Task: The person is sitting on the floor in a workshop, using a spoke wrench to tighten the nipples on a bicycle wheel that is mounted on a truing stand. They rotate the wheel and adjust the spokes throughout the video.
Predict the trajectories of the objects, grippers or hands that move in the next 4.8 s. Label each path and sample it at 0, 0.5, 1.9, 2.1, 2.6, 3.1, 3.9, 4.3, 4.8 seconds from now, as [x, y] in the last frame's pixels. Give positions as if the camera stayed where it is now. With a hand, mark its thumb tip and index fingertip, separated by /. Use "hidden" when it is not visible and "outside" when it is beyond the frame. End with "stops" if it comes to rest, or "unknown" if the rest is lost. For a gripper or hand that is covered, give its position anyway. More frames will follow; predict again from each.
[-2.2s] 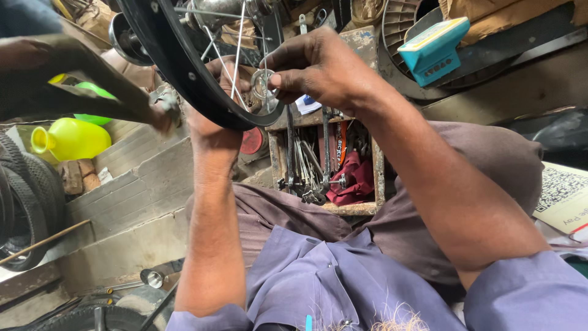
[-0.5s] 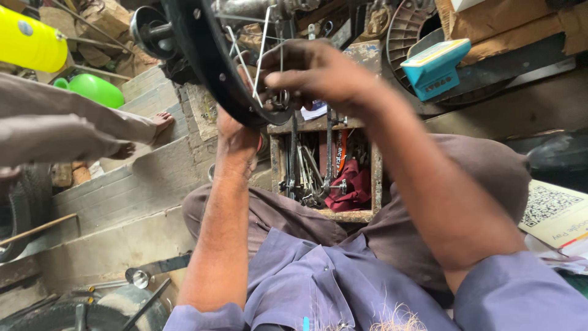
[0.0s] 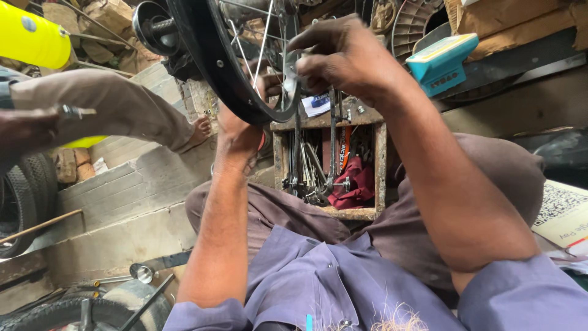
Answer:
round metal spoke wrench: [298, 70] [305, 73] [270, 80] [275, 79] [276, 95] [279, 96] [272, 88] [275, 89] [283, 88]
black-rimmed spoked bicycle wheel: [239, 46] [230, 45] [235, 46] [237, 42] [237, 44] [233, 37] [234, 32] [237, 24] [251, 30]
left hand: [263, 85]/[265, 71] [270, 71]/[266, 74] [257, 68]/[257, 65] [258, 65]/[257, 77] [266, 68]/[257, 97] [272, 76]/[262, 103] [268, 86]/[281, 78] [260, 79]/[260, 98] [266, 77]/[281, 75]
right hand: [297, 63]/[289, 49] [308, 73]/[305, 53] [282, 77]/[286, 67] [284, 75]/[286, 68] [276, 90]/[276, 76] [278, 102]/[274, 73] [278, 89]/[282, 79] [282, 83]/[283, 75] [286, 87]/[285, 79]

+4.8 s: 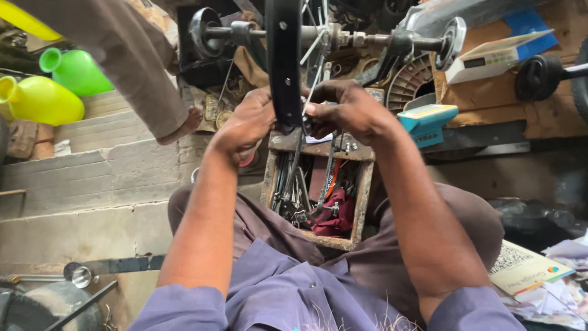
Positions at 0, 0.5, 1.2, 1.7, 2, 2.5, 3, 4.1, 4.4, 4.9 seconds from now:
round metal spoke wrench: [306, 110] [309, 113] [300, 114] [294, 112] [297, 116] [300, 115] [301, 112] stops
black-rimmed spoked bicycle wheel: [296, 57] [296, 60] [283, 71] [271, 65] [273, 67] [269, 67] [268, 61] [283, 58] [276, 62] [283, 64]
left hand: [299, 97]/[309, 99] [303, 103]/[299, 106] [300, 100]/[294, 102] [295, 97]/[297, 98] [297, 98]/[286, 103] [302, 99]/[291, 102] [300, 98]/[292, 102] [291, 96]/[289, 90] [303, 98]/[287, 113] [295, 99]/[294, 101]

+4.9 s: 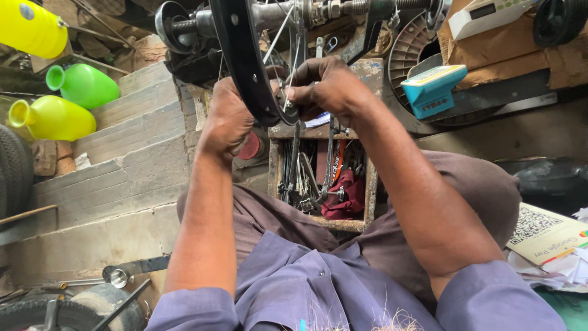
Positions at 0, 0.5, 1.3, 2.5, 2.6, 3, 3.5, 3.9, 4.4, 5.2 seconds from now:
round metal spoke wrench: [284, 97] [288, 98] [286, 101] [284, 92] [285, 92] [285, 80] [294, 66] [307, 63] [311, 65] [307, 70]
black-rimmed spoked bicycle wheel: [259, 52] [252, 50] [256, 51] [252, 51] stops
left hand: [278, 87]/[277, 89] [285, 81]/[265, 101] [284, 94]/[280, 90] [277, 74]/[273, 80] [278, 76]/[276, 79] [280, 84]/[272, 77] [278, 79]/[275, 77] stops
right hand: [287, 91]/[289, 86] [292, 97]/[287, 71] [296, 107]/[287, 83] [285, 90]/[283, 70] [284, 89]/[282, 70] [289, 85]/[298, 79] [298, 64]/[299, 64] [305, 57]/[297, 50] [314, 72]/[302, 43] [309, 68]/[307, 57]

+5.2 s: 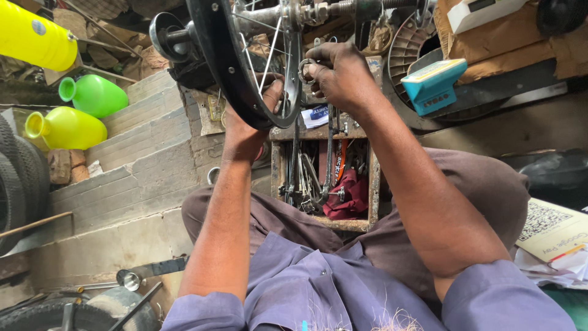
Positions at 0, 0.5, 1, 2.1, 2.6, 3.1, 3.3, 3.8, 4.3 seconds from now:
round metal spoke wrench: [307, 71] [303, 86] [294, 94] [279, 107] [287, 105] stops
left hand: [277, 83]/[275, 83] [271, 77]/[273, 76] [270, 76]/[273, 83] [269, 95]/[272, 87] [292, 92]/[264, 89] [273, 103]/[280, 89] [288, 97]/[265, 101] [279, 88]/[272, 105] [284, 93]/[272, 109]
right hand: [309, 69]/[307, 58] [305, 80]/[307, 77] [294, 87]/[295, 79] [287, 100]/[286, 95] [296, 99]/[289, 97] [294, 104]/[285, 100] [292, 112]/[285, 98] [287, 94]/[292, 72] [297, 110]/[289, 96]

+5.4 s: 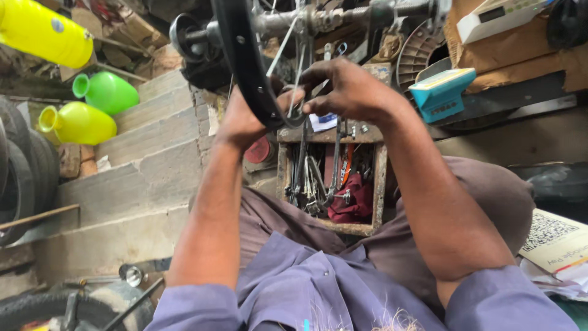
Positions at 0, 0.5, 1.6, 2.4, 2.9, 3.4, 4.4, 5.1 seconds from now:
round metal spoke wrench: [295, 99] [294, 97] [294, 88] [290, 101] [295, 94] [293, 101] hidden [359, 62]
black-rimmed spoked bicycle wheel: [263, 52] [262, 50] [259, 54] [266, 59] [267, 58] [267, 56] [277, 61] [273, 59]
left hand: [299, 97]/[289, 101] [294, 88]/[280, 83] [271, 70]/[281, 75] [277, 67]/[274, 90] [278, 69]/[278, 97] [281, 68]/[277, 95] [267, 85]/[285, 84] [279, 78]/[283, 84]
right hand: [303, 115]/[297, 87] [300, 94]/[304, 86] [302, 95]/[300, 77] [301, 109]/[293, 91] [300, 90]/[295, 78] [298, 87]/[289, 82] [345, 41]/[334, 33] [316, 39]/[323, 39]

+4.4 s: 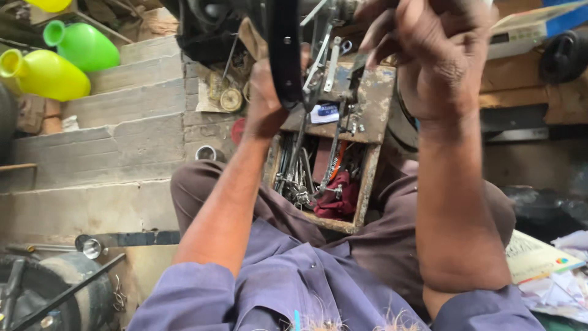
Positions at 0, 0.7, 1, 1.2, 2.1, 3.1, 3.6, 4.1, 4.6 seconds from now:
round metal spoke wrench: hidden [395, 51] [334, 71] [315, 83] [315, 80] [321, 80] [315, 77] [317, 65] [312, 83]
left hand: [285, 65]/[302, 67] [298, 60]/[299, 67] [300, 57]/[299, 65] [300, 57]/[303, 64] [300, 52]/[296, 71] [307, 54]/[300, 77] [305, 55]/[307, 53] [306, 53]/[302, 64] [299, 59]/[295, 74]
right hand: [395, 24]/[382, 15] [355, 20]/[360, 22] [324, 73]/[320, 57] [317, 79]/[314, 75] [315, 83]/[315, 71] [324, 83]/[317, 69] [319, 83]/[320, 63] [325, 63]/[318, 47] [316, 83]/[315, 67]

